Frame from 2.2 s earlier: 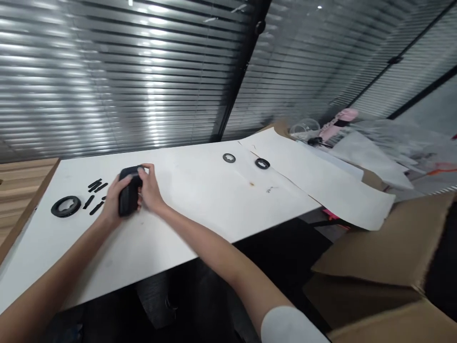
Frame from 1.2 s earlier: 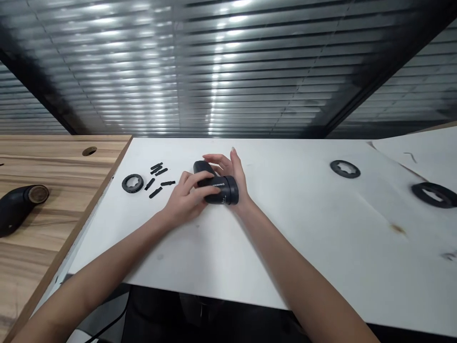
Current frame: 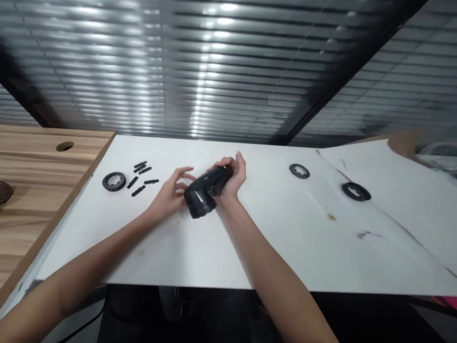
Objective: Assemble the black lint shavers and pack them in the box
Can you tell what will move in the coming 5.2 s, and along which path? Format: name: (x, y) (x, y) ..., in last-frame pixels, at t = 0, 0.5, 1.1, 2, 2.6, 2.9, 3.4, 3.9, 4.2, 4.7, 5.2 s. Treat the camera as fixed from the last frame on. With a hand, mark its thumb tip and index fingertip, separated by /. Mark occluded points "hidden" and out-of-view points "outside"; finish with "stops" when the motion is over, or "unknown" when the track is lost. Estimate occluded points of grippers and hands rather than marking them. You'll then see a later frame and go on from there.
black lint shaver body: (204, 191) (196, 196) (171, 177) (158, 168) (160, 169) (163, 170) (170, 176) stops
smoky translucent lint container: (222, 179) (210, 183) (204, 173) (205, 163) (261, 188) (288, 199) (272, 202) (280, 202) (262, 199) (260, 194) (266, 194)
left hand: (196, 193)/(196, 171) (200, 193)/(201, 177) (168, 169)/(182, 170) (153, 162)/(168, 154) (156, 166)/(168, 155) (160, 168)/(171, 158) (167, 172)/(178, 164) (168, 171)/(180, 166) stops
right hand: (234, 147)/(221, 167) (228, 150)/(210, 167) (227, 139)/(220, 167) (202, 151)/(213, 166) (254, 182)/(254, 185) (270, 199)/(277, 198) (259, 200)/(267, 200) (278, 192)/(284, 195) (258, 200)/(268, 190) (255, 194)/(266, 187) (257, 190)/(264, 192)

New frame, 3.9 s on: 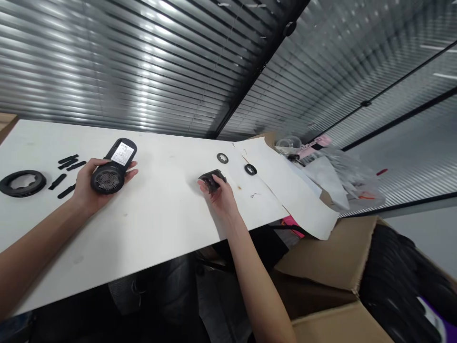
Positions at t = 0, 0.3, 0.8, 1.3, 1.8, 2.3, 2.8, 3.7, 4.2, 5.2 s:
black lint shaver body: (114, 168) (115, 168) (116, 168) (118, 168) (133, 173) (132, 178) (131, 181) (131, 181) (131, 181) (119, 243)
smoky translucent lint container: (211, 181) (200, 181) (199, 177) (202, 176) (186, 176) (182, 185) (160, 231) (120, 318) (122, 303) (171, 269)
left hand: (111, 162)/(126, 157) (113, 160)/(127, 157) (112, 161)/(126, 156) (114, 161)/(128, 156) (133, 164)/(139, 160) (131, 163)/(133, 155) (132, 261)/(144, 245) outside/(123, 316) outside/(117, 300) (116, 225)/(107, 235)
right hand: (210, 174)/(214, 175) (197, 181)/(204, 172) (195, 177)/(203, 171) (196, 173)/(201, 175) (182, 168)/(185, 170) (177, 177)/(180, 179) (154, 224)/(153, 219) (112, 331)/(112, 311) (120, 309)/(119, 296) (189, 262)/(170, 251)

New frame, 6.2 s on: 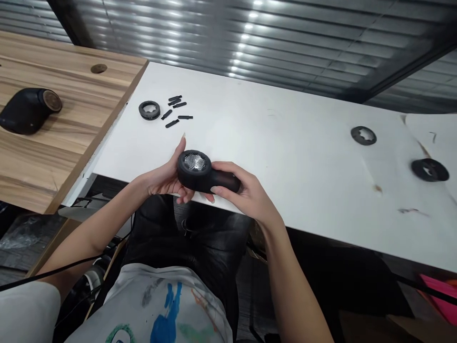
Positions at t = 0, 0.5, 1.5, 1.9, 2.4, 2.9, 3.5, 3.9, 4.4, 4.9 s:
smoky translucent lint container: (224, 180) (223, 180) (221, 179) (222, 180) (221, 182) (226, 179) (227, 180) (221, 179) (220, 179) (214, 178)
left hand: (186, 133)/(202, 191) (184, 133)/(212, 187) (176, 131)/(194, 187) (177, 132)/(202, 188) (182, 134)/(202, 189) (188, 150)/(211, 182) (191, 159)/(206, 188) (189, 150)/(206, 186) (193, 151)/(208, 188) (186, 151)/(201, 185)
right hand: (211, 187)/(207, 166) (214, 180)/(208, 165) (203, 191)/(205, 162) (207, 191)/(205, 163) (210, 199)/(206, 167) (212, 179)/(205, 169) (212, 185)/(202, 170) (206, 183)/(200, 170) (205, 181)/(194, 170) (197, 184)/(190, 164)

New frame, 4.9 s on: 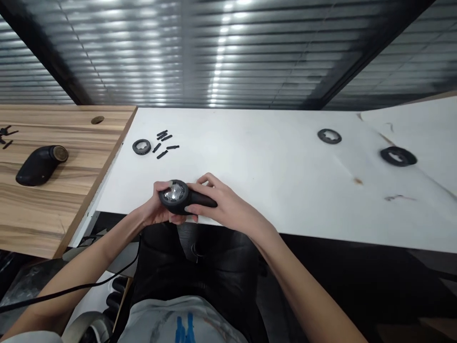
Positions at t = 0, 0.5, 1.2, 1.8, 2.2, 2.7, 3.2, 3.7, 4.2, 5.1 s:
black lint shaver body: (184, 198) (193, 193) (190, 199) (196, 202) (194, 201) (200, 197) (192, 185) (189, 183) (192, 182) (166, 166)
smoky translucent lint container: (202, 198) (210, 192) (208, 198) (211, 200) (209, 201) (215, 198) (207, 176) (202, 172) (205, 171) hidden
left hand: (173, 179)/(192, 206) (200, 207)/(195, 180) (188, 199)/(195, 190) (172, 179)/(204, 210) (178, 172)/(206, 206) (183, 170)/(200, 207) (170, 169)/(187, 198) (170, 174)/(187, 194) (171, 174)/(194, 194) (135, 154)/(173, 173)
right hand: (187, 206)/(180, 189) (195, 203)/(189, 183) (191, 209)/(188, 182) (192, 205)/(196, 204) (189, 201)/(197, 201) (220, 163)/(195, 189) (241, 154)/(212, 150) (250, 142)/(203, 155) (251, 150)/(216, 161) (175, 161)/(175, 157)

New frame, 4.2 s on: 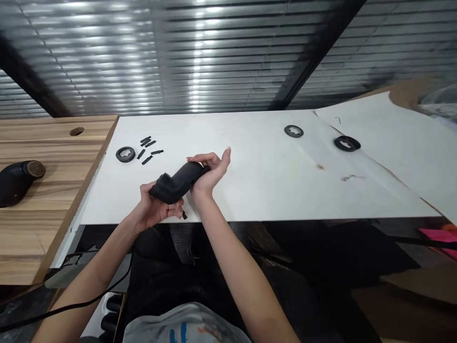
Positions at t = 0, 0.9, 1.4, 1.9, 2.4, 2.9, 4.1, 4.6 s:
black lint shaver body: (176, 183) (150, 171) (124, 174) (131, 183) (131, 182) (132, 183) (139, 185) (138, 184)
black battery cover: hidden (171, 167) (177, 181) (187, 180) stops
small black cleaning brush: (184, 214) (184, 214) (184, 214) (184, 214) (181, 210) (183, 217) (157, 199) hidden
left hand: (156, 178)/(180, 195) (118, 162)/(157, 177) (119, 168)/(129, 189) (126, 172)/(124, 195) (125, 172)/(122, 196) (126, 173)/(121, 196) (143, 176)/(128, 198) (141, 175)/(127, 197)
right hand: (226, 149)/(197, 161) (158, 164)/(158, 161) (164, 185)/(163, 174) (178, 182)/(179, 165) (178, 214)/(175, 206) (181, 217)/(179, 217) (153, 200)/(159, 192) (145, 197)/(157, 185)

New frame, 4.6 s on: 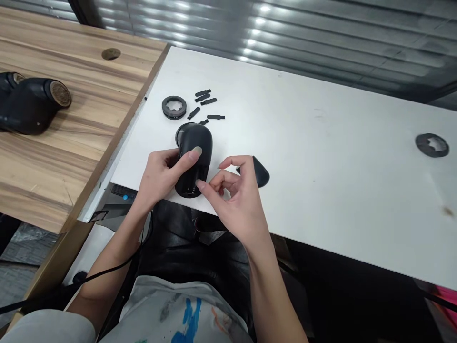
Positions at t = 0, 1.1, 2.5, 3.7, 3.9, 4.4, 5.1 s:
black lint shaver body: (193, 159) (180, 145) (242, 168) (247, 187) (253, 192) stops
black battery cover: (258, 172) (249, 175) (265, 193) (260, 215) (268, 221) (263, 215) (267, 213)
left hand: (201, 149)/(172, 171) (172, 132)/(170, 162) (240, 150)/(237, 148) (241, 148)/(256, 172) (245, 153)/(259, 171) (243, 151)/(249, 160) (243, 151)/(247, 159)
right hand: (199, 180)/(219, 169) (238, 173)/(241, 156) (280, 180)/(270, 173) (271, 201)/(255, 171) (282, 206)/(258, 176) (280, 194)/(249, 165) (277, 191)/(254, 170)

